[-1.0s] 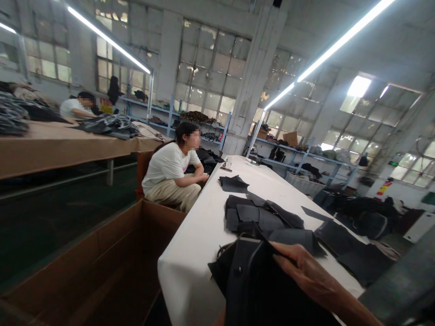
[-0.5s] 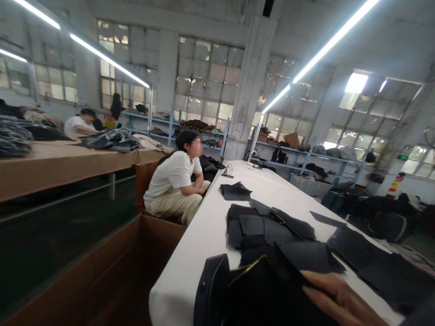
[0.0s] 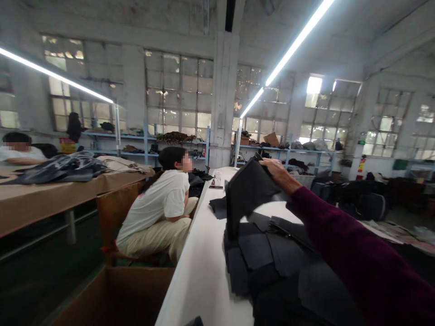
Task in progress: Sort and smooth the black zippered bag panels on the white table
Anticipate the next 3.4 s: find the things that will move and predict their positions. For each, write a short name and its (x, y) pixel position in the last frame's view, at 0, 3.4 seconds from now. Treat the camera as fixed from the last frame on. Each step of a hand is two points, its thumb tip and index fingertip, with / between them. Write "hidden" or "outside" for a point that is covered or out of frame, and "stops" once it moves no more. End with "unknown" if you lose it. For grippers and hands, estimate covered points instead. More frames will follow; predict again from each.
black zippered bag panel: (250, 192) (216, 216)
left hand: (189, 253)/(224, 263) (244, 300)/(242, 306)

